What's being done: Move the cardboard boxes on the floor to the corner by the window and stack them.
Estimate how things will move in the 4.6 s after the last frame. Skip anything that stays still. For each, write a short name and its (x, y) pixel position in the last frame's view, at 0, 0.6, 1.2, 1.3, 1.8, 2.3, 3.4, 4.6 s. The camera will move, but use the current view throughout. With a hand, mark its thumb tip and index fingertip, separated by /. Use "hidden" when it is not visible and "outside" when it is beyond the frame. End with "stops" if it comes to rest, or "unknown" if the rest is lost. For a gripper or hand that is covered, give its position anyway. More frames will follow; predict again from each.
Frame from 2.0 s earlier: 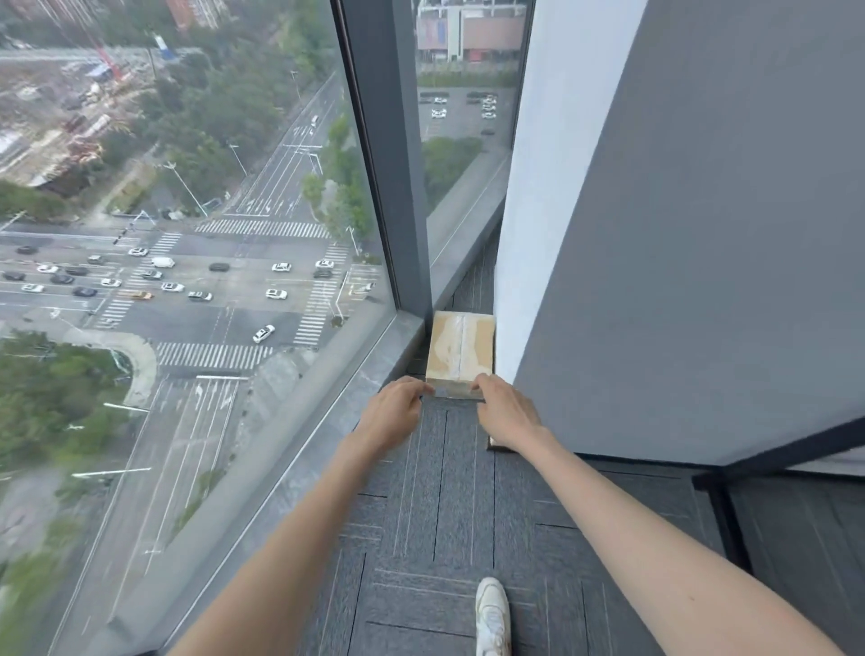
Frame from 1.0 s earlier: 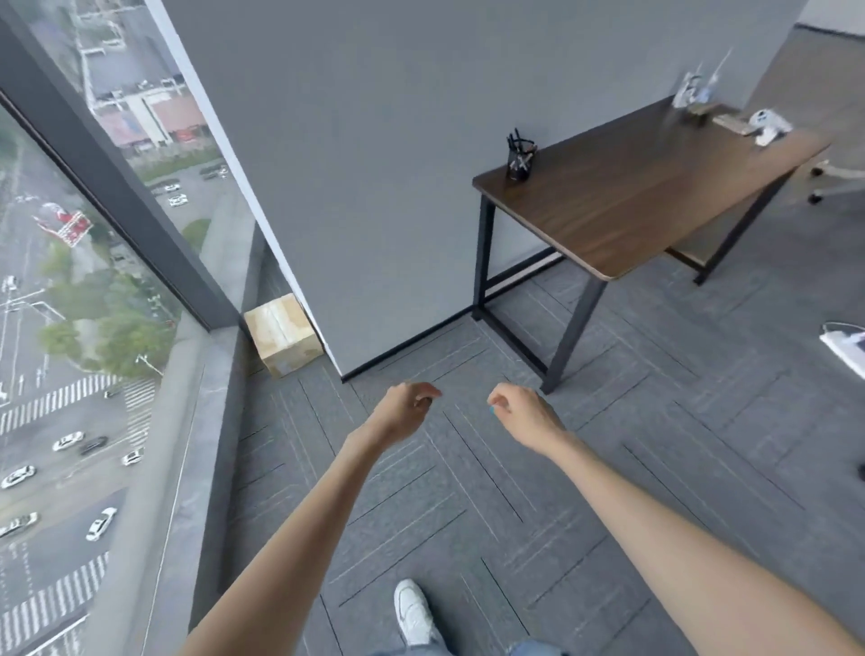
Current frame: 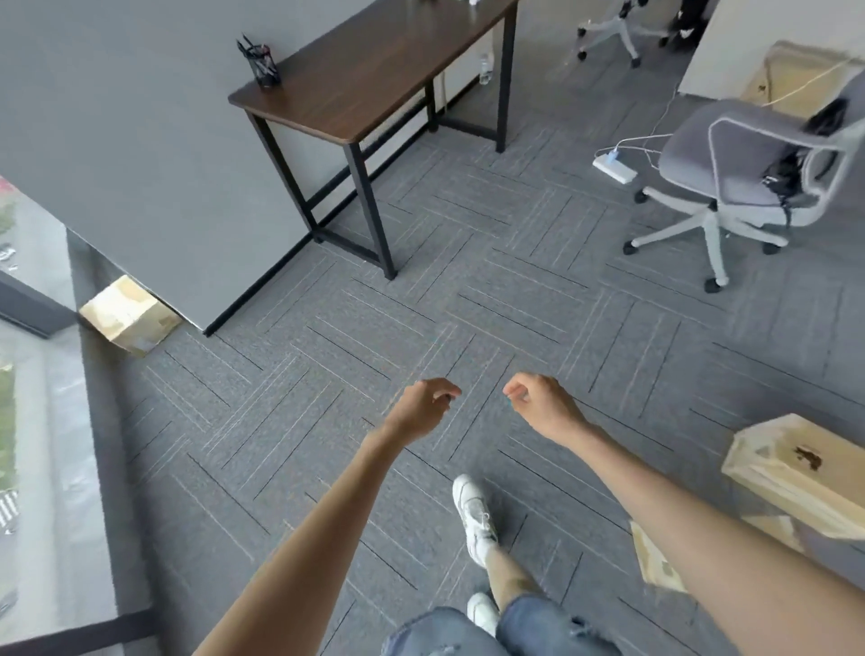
PICO cardboard box: (703, 552) (703, 552) (703, 552) (703, 552) (703, 552) (716, 547) (670, 549) (34, 398)
left hand: (439, 397)/(458, 393) (684, 528)/(699, 530) (864, 632)/(864, 626) (839, 627)/(836, 617) (727, 593)/(706, 544) (724, 558)/(681, 512) (718, 628)/(671, 569) outside
right hand: (516, 397)/(511, 393) (788, 558)/(772, 547) outside outside (799, 607)/(834, 610) (786, 582)/(809, 578) (826, 616)/(852, 586) (87, 392)/(130, 338)

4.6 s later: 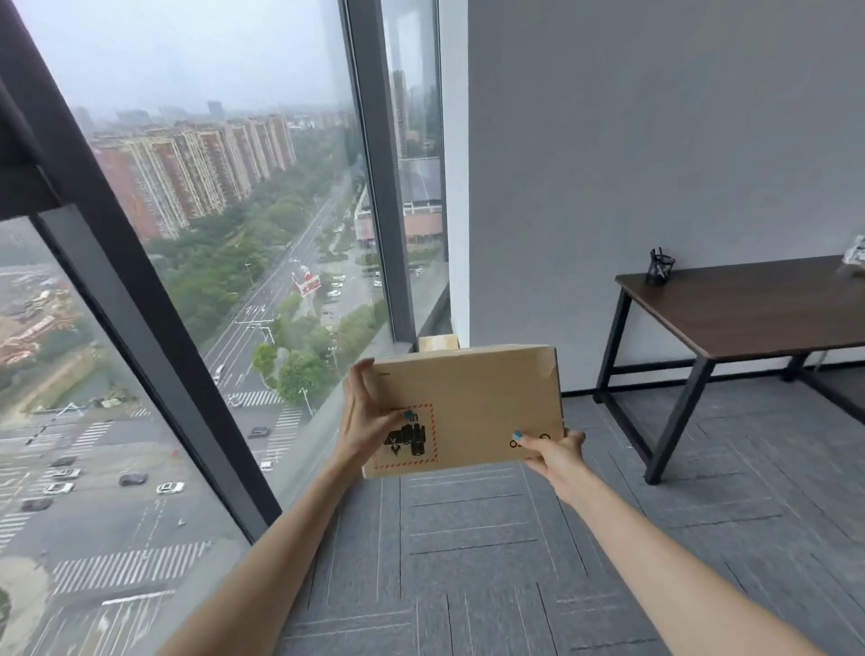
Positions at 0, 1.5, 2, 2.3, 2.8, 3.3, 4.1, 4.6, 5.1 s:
PICO cardboard box: (462, 410) (415, 281) (423, 311) (426, 327) (428, 342) (431, 341) (428, 339) (431, 340) (440, 338)
left hand: (405, 415)/(377, 365) (394, 273)/(379, 257) (407, 307)/(394, 295) (412, 328)/(401, 315) (416, 347)/(408, 335) (415, 355)/(415, 347) (421, 352)/(423, 345) (413, 353)/(412, 335) (423, 348)/(424, 339)
right hand: (516, 440)/(550, 426) (437, 283)/(451, 281) (442, 315)/(452, 311) (443, 327)/(453, 329) (444, 345)/(455, 345) (439, 344)/(449, 347) (432, 344)/(442, 335) (434, 351)/(437, 339) (458, 347)/(456, 335)

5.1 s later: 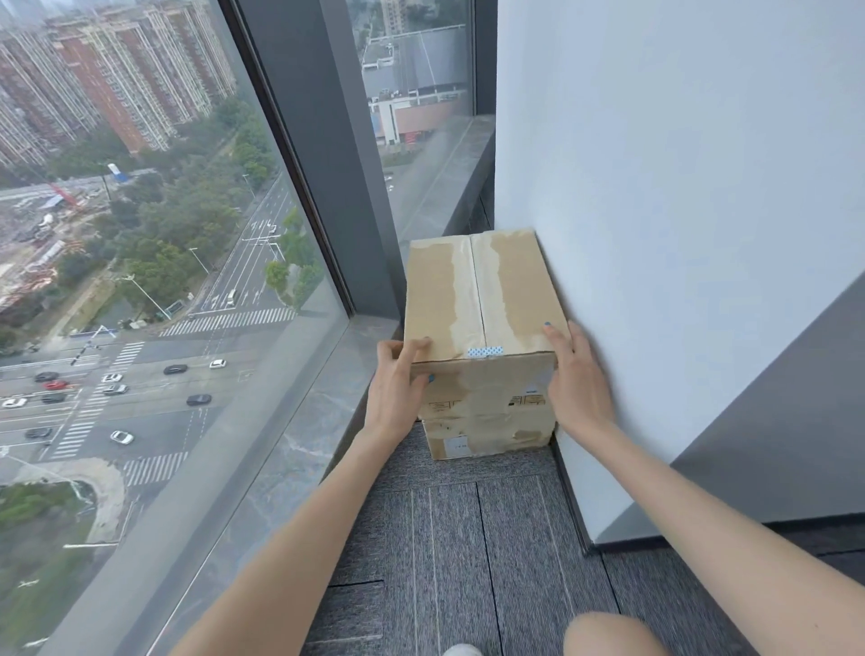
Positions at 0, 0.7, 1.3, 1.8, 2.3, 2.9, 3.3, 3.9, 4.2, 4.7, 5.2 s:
left hand: (422, 377)/(428, 343) (423, 376)/(428, 345) (420, 257)/(434, 234) unknown
right hand: (565, 372)/(553, 323) (559, 375)/(552, 321) (550, 243)/(515, 221) unknown

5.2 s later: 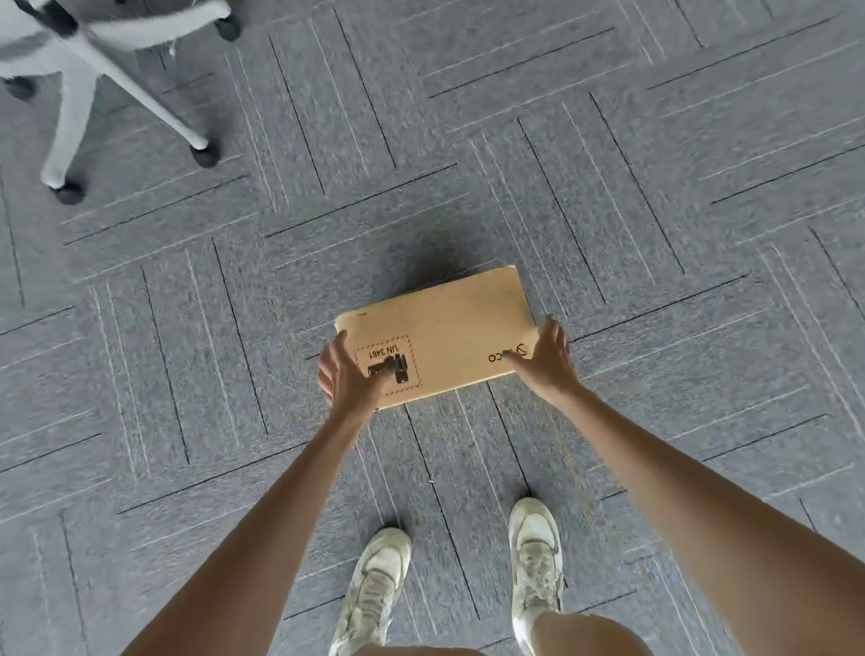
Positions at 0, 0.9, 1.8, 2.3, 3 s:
PICO cardboard box: (438, 337) (406, 367) outside outside hidden
left hand: (400, 367)/(348, 334) (315, 415)/(241, 377) unknown
right hand: (498, 351)/(547, 314) (449, 380)/(505, 331) unknown

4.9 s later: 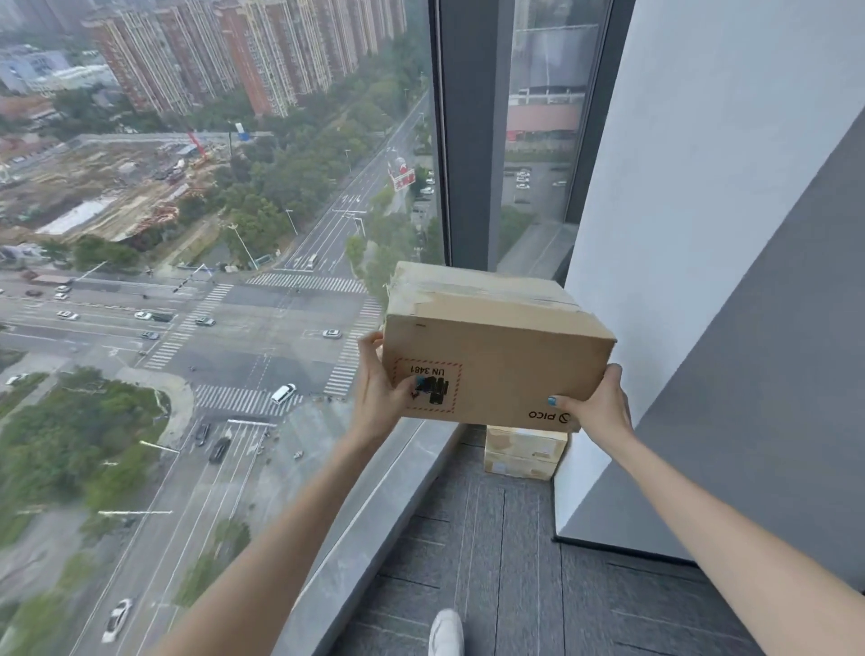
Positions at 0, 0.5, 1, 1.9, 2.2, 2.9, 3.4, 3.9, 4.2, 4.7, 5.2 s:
PICO cardboard box: (496, 349) (501, 384) (502, 390) (509, 397) (507, 394) (497, 391) (525, 390) (531, 387) stops
left hand: (417, 378)/(386, 337) (447, 404)/(437, 387) (457, 422)/(446, 407) (465, 426)/(477, 413) (459, 412)/(462, 402) (467, 395)/(445, 381) (486, 399)/(481, 398) (498, 398)/(490, 395) (501, 423)/(488, 405) (495, 453)/(495, 438) (489, 456)/(485, 451)
right hand: (552, 399)/(591, 380) (532, 420)/(555, 413) (533, 423)/(554, 415) (499, 413)/(532, 392) (498, 411)/(534, 393) (500, 427)/(526, 392) (559, 425)/(557, 402) (571, 420)/(571, 400) (562, 435)/(576, 424) (551, 460)/(563, 452) (537, 473)/(549, 453)

